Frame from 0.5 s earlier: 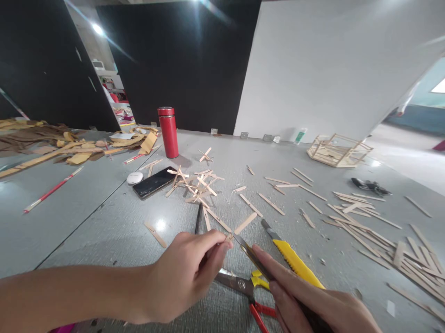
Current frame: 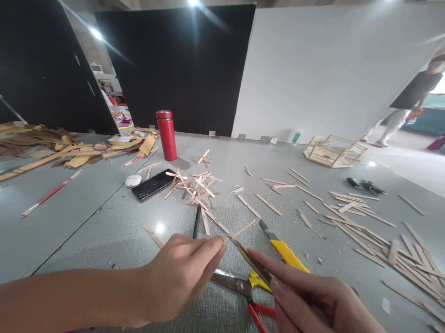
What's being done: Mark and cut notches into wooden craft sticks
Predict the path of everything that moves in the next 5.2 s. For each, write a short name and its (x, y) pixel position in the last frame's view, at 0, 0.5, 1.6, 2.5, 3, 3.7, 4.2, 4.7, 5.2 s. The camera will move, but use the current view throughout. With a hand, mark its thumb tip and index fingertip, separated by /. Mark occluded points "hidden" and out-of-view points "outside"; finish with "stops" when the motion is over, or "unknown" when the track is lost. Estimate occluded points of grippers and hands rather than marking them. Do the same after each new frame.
slim gold craft knife: hidden (250, 264) (251, 275) (257, 248) (243, 241) (236, 256) (235, 255) (239, 257) (234, 252)
notched wooden craft stick: (240, 231) (233, 228) (232, 271) (234, 251) (219, 227) (223, 232) (222, 230) (223, 231) (225, 235)
left hand: (216, 253)/(224, 258) (217, 244)/(213, 261) (218, 267)/(206, 292) (231, 255)/(216, 277) (210, 233)/(203, 248) (214, 237)/(205, 254) (214, 236)/(206, 253) (215, 236)/(204, 256) (216, 241)/(205, 259)

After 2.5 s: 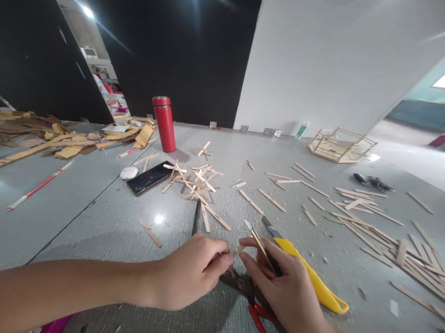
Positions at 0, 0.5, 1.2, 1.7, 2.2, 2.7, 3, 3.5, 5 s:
slim gold craft knife: (261, 248) (247, 240) (239, 255) (238, 254) (242, 256) (236, 251) (238, 250) (270, 232) (275, 225)
notched wooden craft stick: (236, 251) (221, 224) (224, 229) (223, 227) (225, 229) (226, 233) (227, 233) (237, 231) (244, 244)
left hand: (233, 256)/(217, 279) (210, 230)/(203, 246) (215, 234)/(205, 252) (215, 233)/(206, 251) (216, 234)/(204, 254) (217, 239)/(205, 258) (217, 239)/(204, 259) (228, 238)/(223, 257) (241, 256)/(246, 246)
right hand: (241, 251)/(238, 248) (248, 247)/(240, 228) (238, 252)/(225, 243) (235, 250)/(223, 248) (242, 261)/(226, 245) (248, 265)/(230, 259) (244, 257)/(241, 274) (257, 229)/(253, 221) (259, 228)/(263, 247)

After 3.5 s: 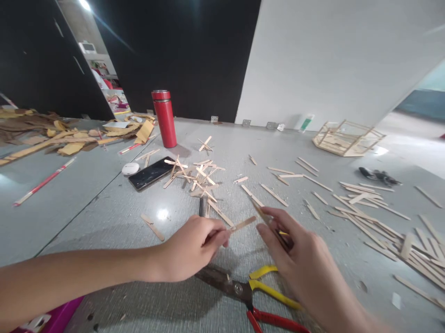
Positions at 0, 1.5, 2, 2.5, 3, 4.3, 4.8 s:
slim gold craft knife: (271, 227) (279, 220) (270, 221) (267, 223) (269, 222) (274, 215) (261, 232)
notched wooden craft stick: (238, 226) (244, 238) (247, 242) (245, 245) (242, 245) (244, 232) (239, 241)
left hand: (229, 232)/(224, 251) (242, 249)/(247, 240) (243, 247)/(244, 253) (242, 244)/(239, 253) (241, 233)/(236, 243) (227, 216)/(228, 219) (232, 253)/(228, 265)
right hand: (258, 224)/(255, 216) (261, 223)/(265, 241) (255, 228)/(261, 248) (252, 231)/(260, 252) (253, 228)/(261, 248) (260, 218)/(267, 240) (251, 233)/(252, 242)

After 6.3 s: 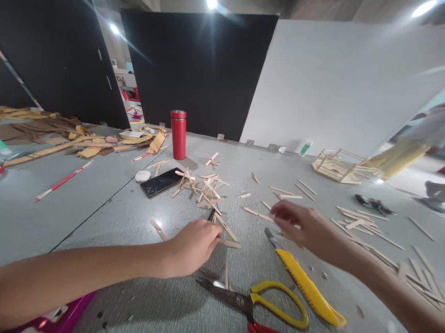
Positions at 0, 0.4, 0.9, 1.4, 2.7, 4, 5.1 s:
black pen: (211, 216) (211, 216) (211, 216) (211, 216) (213, 226) (273, 300) (265, 300)
yellow-handled snips: (255, 294) (255, 294) (255, 294) outside outside stops
notched wooden craft stick: (228, 243) (231, 252) (231, 247) (236, 262) (218, 227) stops
plain wooden craft stick: (268, 207) (255, 285) (233, 254) (234, 253) (236, 291) (228, 254) (227, 277)
left hand: (221, 243)/(218, 247) (229, 242)/(228, 250) (221, 248)/(217, 259) (223, 259)/(226, 269) (202, 239)/(193, 249) (209, 245)/(217, 252) (200, 293)/(214, 289)
right hand: (275, 217)/(273, 219) (247, 249)/(242, 236) (254, 266)/(251, 275) (287, 320)/(273, 320) (275, 240)/(261, 216) (244, 273)/(248, 292) (242, 283)/(238, 291)

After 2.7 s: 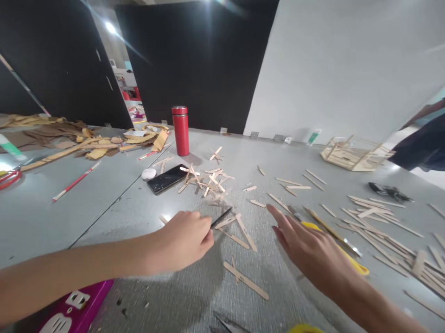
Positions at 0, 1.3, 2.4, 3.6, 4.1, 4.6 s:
black pen: (221, 218) (287, 294) (280, 295) (282, 267) stops
plain wooden craft stick: (246, 280) (237, 245) (237, 267) (232, 264) (232, 265) (228, 265)
left hand: (210, 232)/(202, 242) (217, 237)/(226, 244) (211, 283)/(224, 278) (225, 299)/(234, 282) (224, 297)/(231, 277) (224, 309)/(235, 290)
right hand: (284, 231)/(269, 208) (253, 263)/(258, 281) (252, 272)/(248, 280) (233, 260)/(251, 277) (235, 254)/(253, 278) (234, 256)/(255, 277)

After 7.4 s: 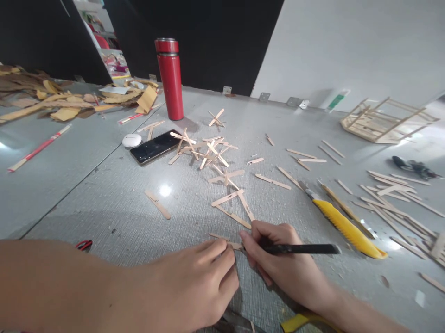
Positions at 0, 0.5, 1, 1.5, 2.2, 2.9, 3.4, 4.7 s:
right hand: (235, 241)/(258, 262) (237, 238)/(261, 262) (237, 237)/(259, 260) (241, 233)/(265, 259) (244, 233)/(271, 258) (238, 232)/(259, 258) (243, 232)/(267, 258) (241, 235)/(261, 260)

